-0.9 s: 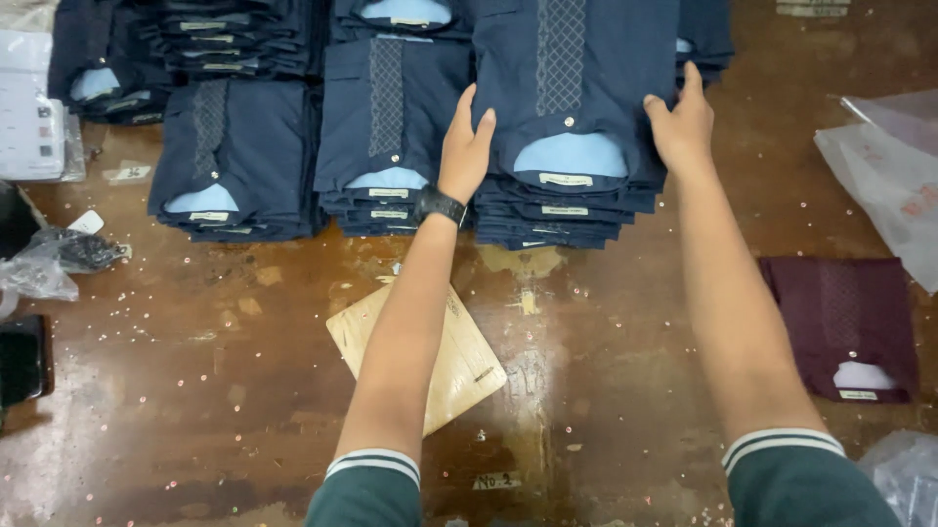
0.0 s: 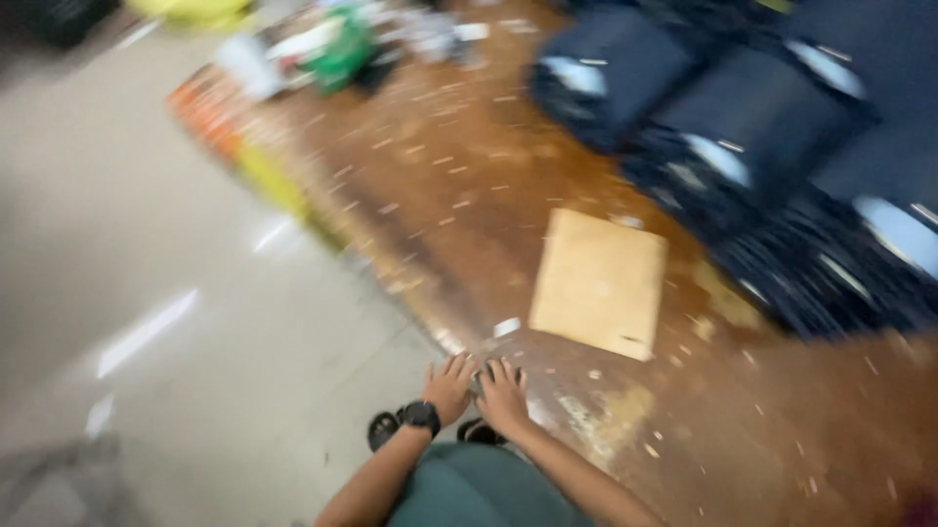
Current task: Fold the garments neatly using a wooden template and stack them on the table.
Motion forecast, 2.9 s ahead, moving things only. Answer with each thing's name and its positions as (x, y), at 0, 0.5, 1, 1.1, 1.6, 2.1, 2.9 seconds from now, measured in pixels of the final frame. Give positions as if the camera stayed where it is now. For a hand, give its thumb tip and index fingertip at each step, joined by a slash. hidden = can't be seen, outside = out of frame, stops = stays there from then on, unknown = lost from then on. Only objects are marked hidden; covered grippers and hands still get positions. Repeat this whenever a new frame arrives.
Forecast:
left hand: (470, 393)/(475, 364) (215, 492)/(199, 468) outside outside outside outside outside
right hand: (478, 394)/(481, 377) (272, 430)/(275, 417) outside outside outside outside outside

